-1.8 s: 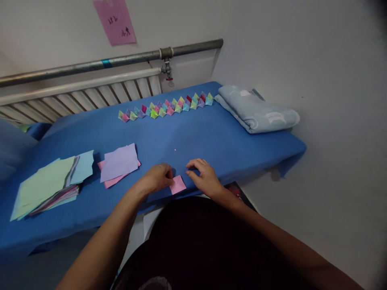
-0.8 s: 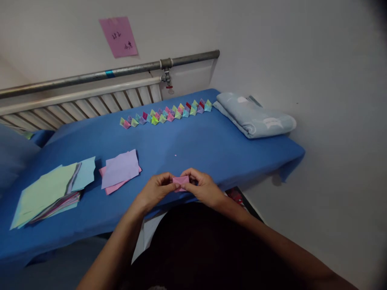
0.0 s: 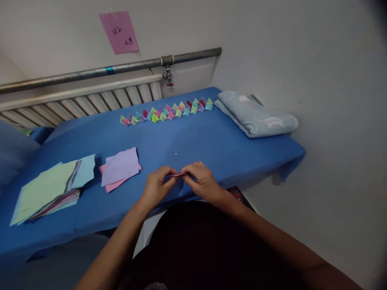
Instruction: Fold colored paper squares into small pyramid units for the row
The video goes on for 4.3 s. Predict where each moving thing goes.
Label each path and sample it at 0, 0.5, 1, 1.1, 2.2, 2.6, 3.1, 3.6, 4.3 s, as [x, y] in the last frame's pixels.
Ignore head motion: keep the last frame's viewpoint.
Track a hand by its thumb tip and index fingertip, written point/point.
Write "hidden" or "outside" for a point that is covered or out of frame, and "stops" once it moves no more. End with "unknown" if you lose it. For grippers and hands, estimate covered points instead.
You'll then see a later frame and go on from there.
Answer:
pink folded paper square: [178, 175] [179, 184] [181, 184] [180, 184] [181, 180] stops
left hand: [177, 176]/[178, 176] [175, 188]/[179, 184] [175, 188]/[181, 179] [175, 188]/[182, 180] [176, 184]/[178, 184] [177, 180]/[177, 184] [179, 179]/[177, 184] stops
right hand: [183, 174]/[180, 176] [184, 191]/[177, 188] [188, 190]/[182, 185] [186, 192]/[183, 187] [186, 183]/[186, 186] stops

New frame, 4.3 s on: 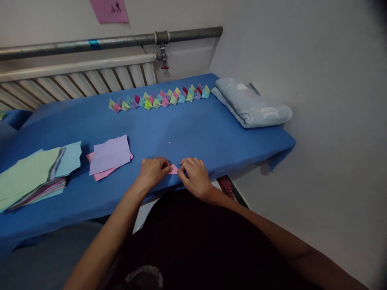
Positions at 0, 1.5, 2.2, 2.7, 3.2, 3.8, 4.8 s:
left hand: [169, 166]/[169, 170] [175, 183]/[177, 172] [174, 182]/[177, 172] [174, 179]/[175, 169] [174, 169]/[175, 170] [173, 164]/[174, 167] [173, 161]/[170, 158]
right hand: [180, 168]/[180, 173] [179, 170]/[182, 173] [177, 180]/[171, 168] [182, 175]/[176, 162] [190, 166]/[185, 161] [186, 166]/[181, 162] [181, 160]/[173, 159]

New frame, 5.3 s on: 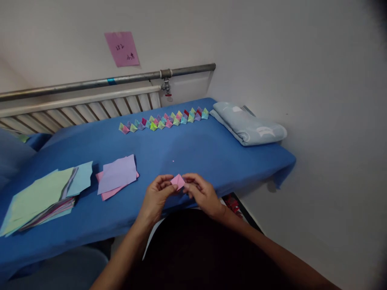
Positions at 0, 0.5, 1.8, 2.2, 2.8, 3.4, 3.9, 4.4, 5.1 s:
pink folded paper square: [178, 182] [183, 185] [182, 189] [180, 186] [181, 191] [173, 192] stops
left hand: [180, 184]/[172, 177] [188, 192]/[184, 192] [185, 193]/[177, 203] [182, 191]/[174, 201] [180, 187]/[176, 197] [170, 194]/[167, 200] [171, 196]/[173, 193] [171, 196]/[173, 193] [173, 190]/[171, 194]
right hand: [186, 182]/[180, 178] [183, 180]/[186, 187] [179, 181]/[186, 190] [184, 177]/[185, 189] [181, 181]/[183, 188] [175, 198]/[172, 193] [175, 198]/[172, 192] [176, 197]/[174, 193] [177, 191]/[177, 193]

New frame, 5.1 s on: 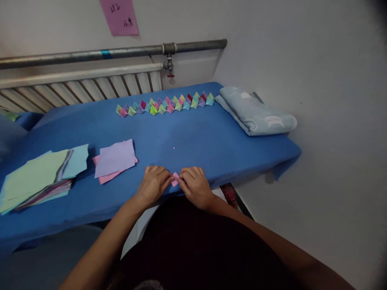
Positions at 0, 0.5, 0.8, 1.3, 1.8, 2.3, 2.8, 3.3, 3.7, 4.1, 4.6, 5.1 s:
pink folded paper square: [175, 179] [174, 179] [174, 179] [174, 179] [174, 179] [174, 180] [174, 179] [174, 181] [172, 176] [177, 173] stops
left hand: [173, 177]/[170, 180] [172, 174]/[170, 178] [172, 174]/[170, 176] [173, 174]/[165, 175] [170, 177]/[163, 176] [170, 177]/[162, 179] [173, 177]/[171, 173] [172, 177]/[173, 177] [171, 173]/[167, 174] [178, 174]/[172, 176] [176, 171]/[173, 175] [179, 172]/[176, 174]
right hand: [178, 178]/[178, 180] [178, 174]/[179, 179] [178, 176]/[180, 180] [177, 174]/[180, 177] [177, 174]/[179, 178] [177, 175]/[179, 177] [179, 176]/[178, 176] [185, 176]/[182, 173] [181, 174]/[180, 172] [177, 173]/[178, 166] [178, 173]/[179, 174] [178, 172]/[183, 180]

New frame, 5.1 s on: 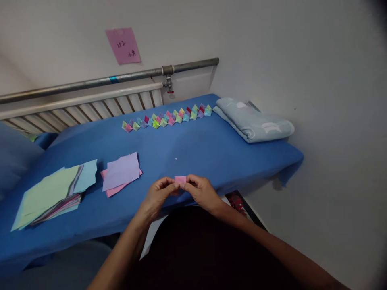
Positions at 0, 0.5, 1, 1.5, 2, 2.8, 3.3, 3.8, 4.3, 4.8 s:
left hand: [181, 182]/[179, 184] [177, 179]/[175, 184] [179, 181]/[177, 183] [178, 188]/[181, 190] [181, 191]/[181, 189] [179, 184]/[178, 188] [179, 184]/[179, 188] [180, 182]/[177, 189] stops
right hand: [181, 183]/[186, 189] [179, 183]/[179, 187] [181, 180]/[182, 185] [185, 187]/[181, 186] [188, 189]/[185, 189] [185, 184]/[186, 186] [185, 183]/[187, 186] stops

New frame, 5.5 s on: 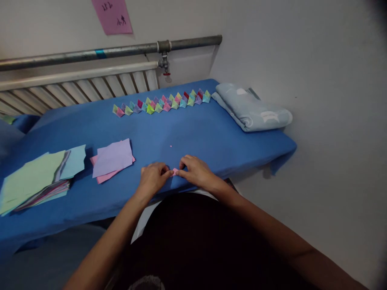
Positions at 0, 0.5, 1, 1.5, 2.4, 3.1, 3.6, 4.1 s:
right hand: [175, 170]/[181, 170] [176, 171]/[181, 168] [174, 171]/[181, 168] [179, 172]/[182, 168] [175, 171]/[181, 168] [178, 170]/[181, 168] [176, 148]/[168, 146] [208, 172]/[205, 181]

